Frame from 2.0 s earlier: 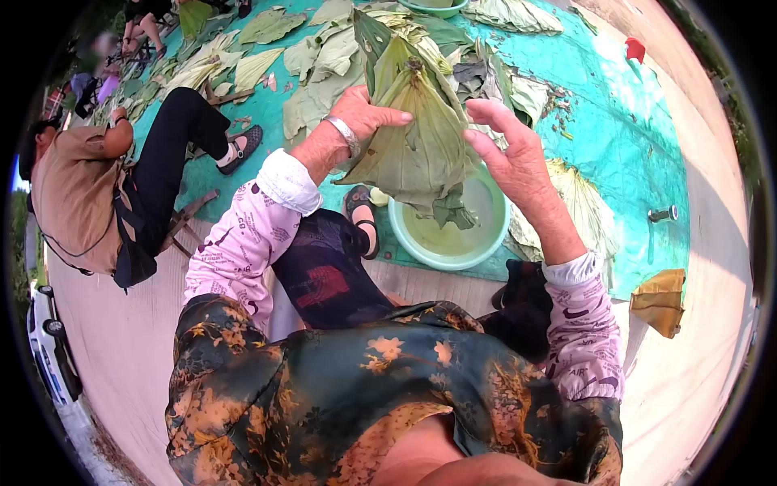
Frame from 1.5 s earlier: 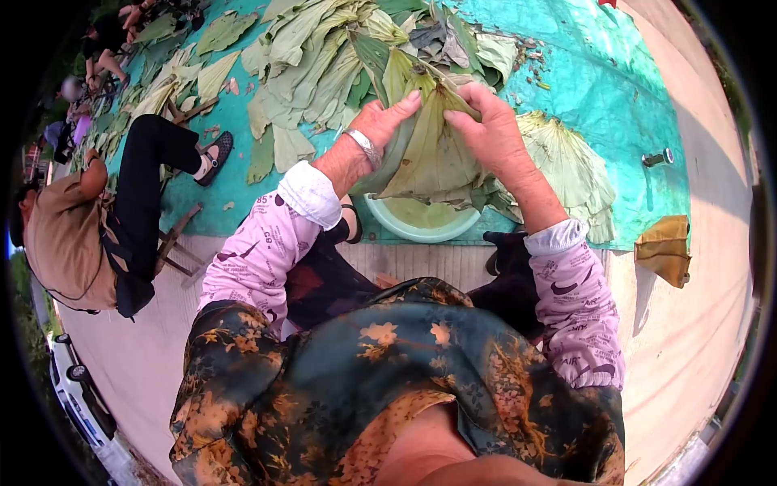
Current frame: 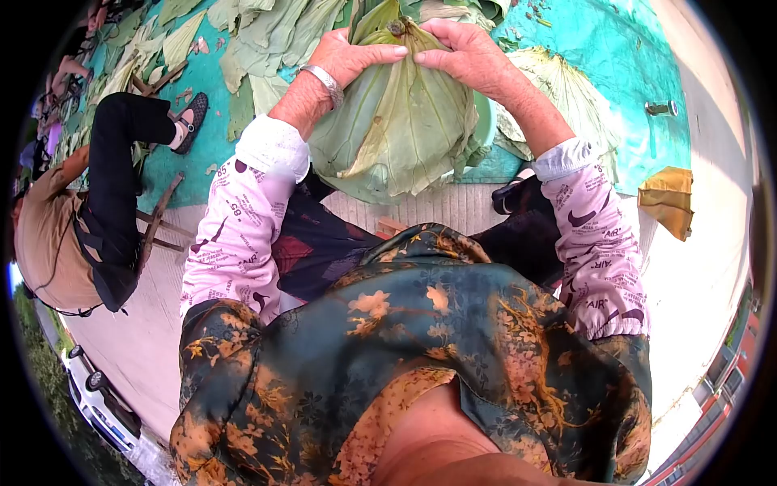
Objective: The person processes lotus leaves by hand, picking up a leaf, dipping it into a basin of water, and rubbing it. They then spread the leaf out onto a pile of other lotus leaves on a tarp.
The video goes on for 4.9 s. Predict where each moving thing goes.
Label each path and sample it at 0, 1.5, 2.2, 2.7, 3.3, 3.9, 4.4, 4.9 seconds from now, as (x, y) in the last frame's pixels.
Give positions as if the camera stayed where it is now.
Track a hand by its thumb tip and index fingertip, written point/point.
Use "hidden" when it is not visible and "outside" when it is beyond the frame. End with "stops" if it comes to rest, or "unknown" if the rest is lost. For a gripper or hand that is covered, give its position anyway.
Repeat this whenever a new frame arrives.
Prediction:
bunch of folded lotus leaves: (352, 103) (303, 78) (294, 76) (342, 96) (356, 110) (324, 81) (329, 79) (337, 75)
pale ragged lotus leaf: (415, 115) (388, 82) (390, 81) (397, 99) (431, 115) (433, 71) (435, 117) (443, 114)
left hand: (405, 54)/(387, 41) (340, 7)/(319, 1) (316, 5)/(295, 7) (388, 29)/(370, 23) (409, 46)/(399, 40) outside outside unknown
right hand: (419, 58)/(412, 40) (450, 68)/(449, 61) (476, 73)/(473, 71) (439, 61)/(440, 34) (422, 75)/(420, 62) (451, 58)/(449, 49) (454, 146)/(450, 136) (437, 161)/(434, 133)

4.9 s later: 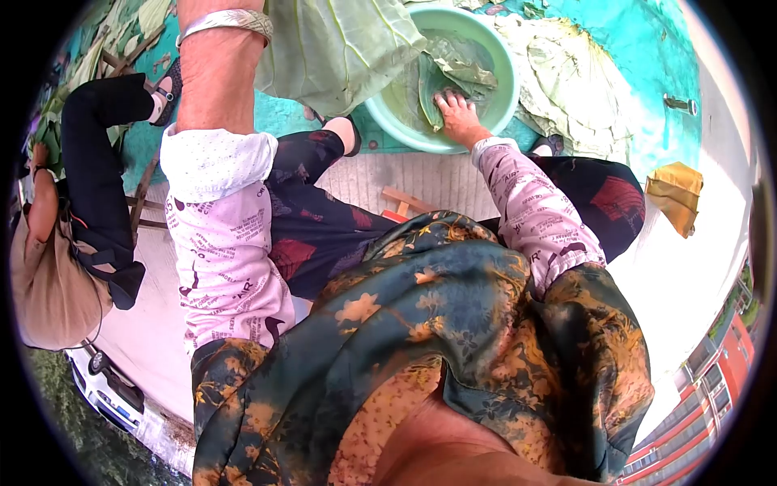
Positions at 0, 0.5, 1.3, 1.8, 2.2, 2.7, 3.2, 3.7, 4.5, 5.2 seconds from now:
bunch of folded lotus leaves: (337, 49) (350, 46) (328, 50) (328, 55) (328, 52) (332, 50) (324, 58) (326, 60) (332, 60) (334, 59)
pale ragged lotus leaf: (449, 75) (455, 79) (461, 64) (448, 52) (446, 61) (459, 82) (455, 72) (451, 81) (442, 76) (443, 76)
right hand: (441, 125)/(438, 95) (432, 116)/(434, 95) (491, 72)/(493, 76) (451, 71)/(444, 79) (461, 63)/(470, 49) (419, 88)/(423, 83) (428, 70)/(433, 64) (431, 125)/(427, 124) (424, 123)/(417, 117) (416, 112)/(403, 96)

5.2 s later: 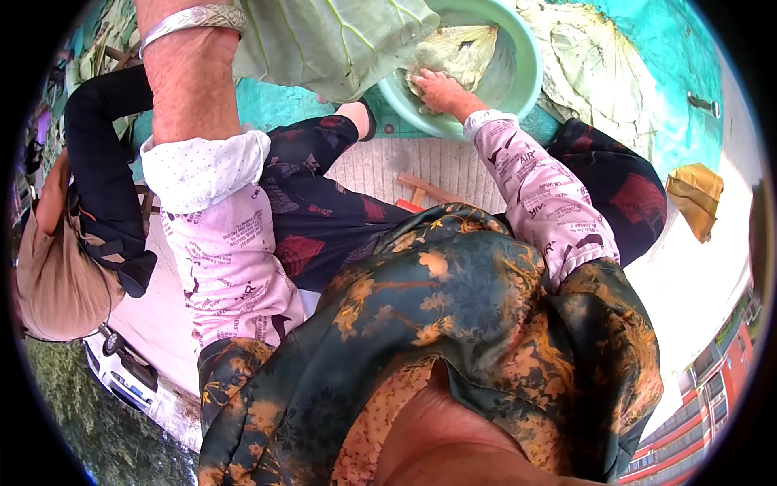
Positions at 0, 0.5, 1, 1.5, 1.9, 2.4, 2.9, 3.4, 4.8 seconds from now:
bunch of folded lotus leaves: (328, 36) (327, 52) (330, 40) (329, 16) (325, 34) (378, 15) (396, 5) (368, 2) (379, 6)
pale ragged lotus leaf: (455, 57) (449, 64) (455, 60) (451, 67) (452, 33) (464, 13) (467, 31) (455, 20) (458, 5)
right hand: (428, 93)/(415, 77) (447, 75)/(448, 68) (485, 76)/(489, 73) (472, 56)/(474, 55) (476, 30)/(475, 23) (480, 8)/outside (473, 37)/(468, 23) (490, 43)/(490, 36) (436, 78)/(436, 77)

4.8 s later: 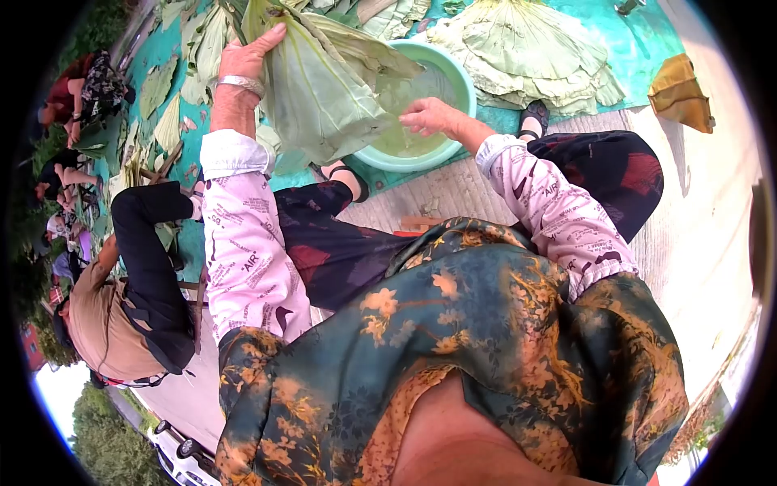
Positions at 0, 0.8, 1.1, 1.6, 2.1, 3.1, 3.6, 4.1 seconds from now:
bunch of folded lotus leaves: (313, 85) (308, 87) (308, 88) (309, 85) (327, 80) (308, 70) (313, 78) (323, 104)
pale ragged lotus leaf: (370, 55) (384, 61) (385, 59) (380, 75) (413, 85) (507, 66) (506, 59) (500, 70)
left hand: (282, 27)/(275, 23) (274, 32)/(263, 34) (277, 33)/(263, 37) (310, 34)/(300, 29) (330, 44)/(328, 34) (304, 49)/(295, 42) (304, 52)/(296, 44) (295, 55)/(297, 50)
right hand: (400, 124)/(404, 123) (420, 68)/(420, 61) (429, 68)/(423, 65) (438, 39)/(435, 32) (377, 40)/(373, 32) (525, 39)/(530, 35) (525, 34)/(518, 23) (404, 10)/(404, 6)

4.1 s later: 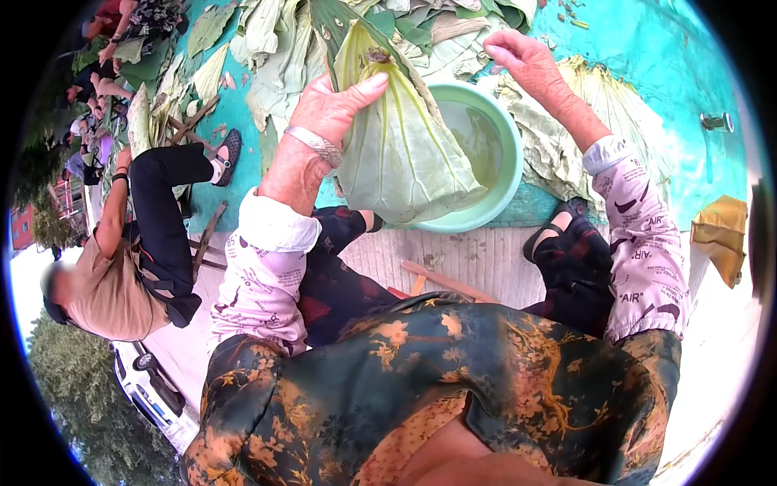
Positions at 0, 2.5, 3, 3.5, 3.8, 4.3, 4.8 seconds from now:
bunch of folded lotus leaves: (395, 134) hidden (342, 100) (318, 80) (327, 75) (341, 81) (349, 80)
light green fan-shaped lotus leaf: hidden hidden (460, 134) (527, 109) stops

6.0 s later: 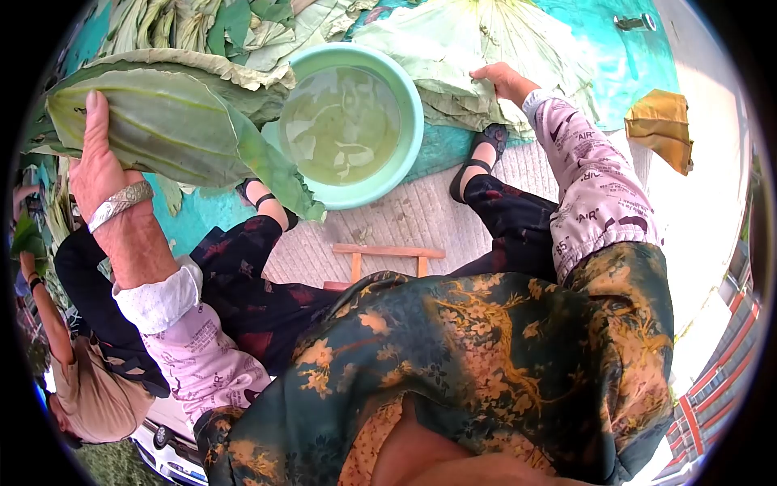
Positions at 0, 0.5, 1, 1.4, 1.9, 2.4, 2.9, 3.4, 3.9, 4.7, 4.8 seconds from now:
bunch of folded lotus leaves: (170, 122) (167, 123) (169, 123) (168, 118) (172, 119) (192, 103) (192, 88) (243, 53) (292, 28) (295, 35) (295, 35)
light green fan-shaped lotus leaf: (439, 46) (438, 44) (438, 45) (438, 46) (435, 49) (435, 45) (470, 44) stops
left hand: (96, 94)/(99, 105) (94, 96)/(94, 105) (111, 104)/(102, 110) (96, 88)/(97, 97) (97, 90)/(104, 104) (98, 78)/(96, 90) (97, 70)/(107, 79) (187, 6)/(182, 6) outside outside outside
right hand: (468, 72)/(474, 77) (477, 67)/(487, 60) (460, 64)/(460, 59) (446, 85)/(442, 77) (440, 85)/(445, 84) (439, 100)/(436, 96) (446, 42)/(442, 37) (86, 391)/(66, 366) (178, 406)/(157, 390) (228, 445)/(203, 428) (227, 442)/(201, 425)

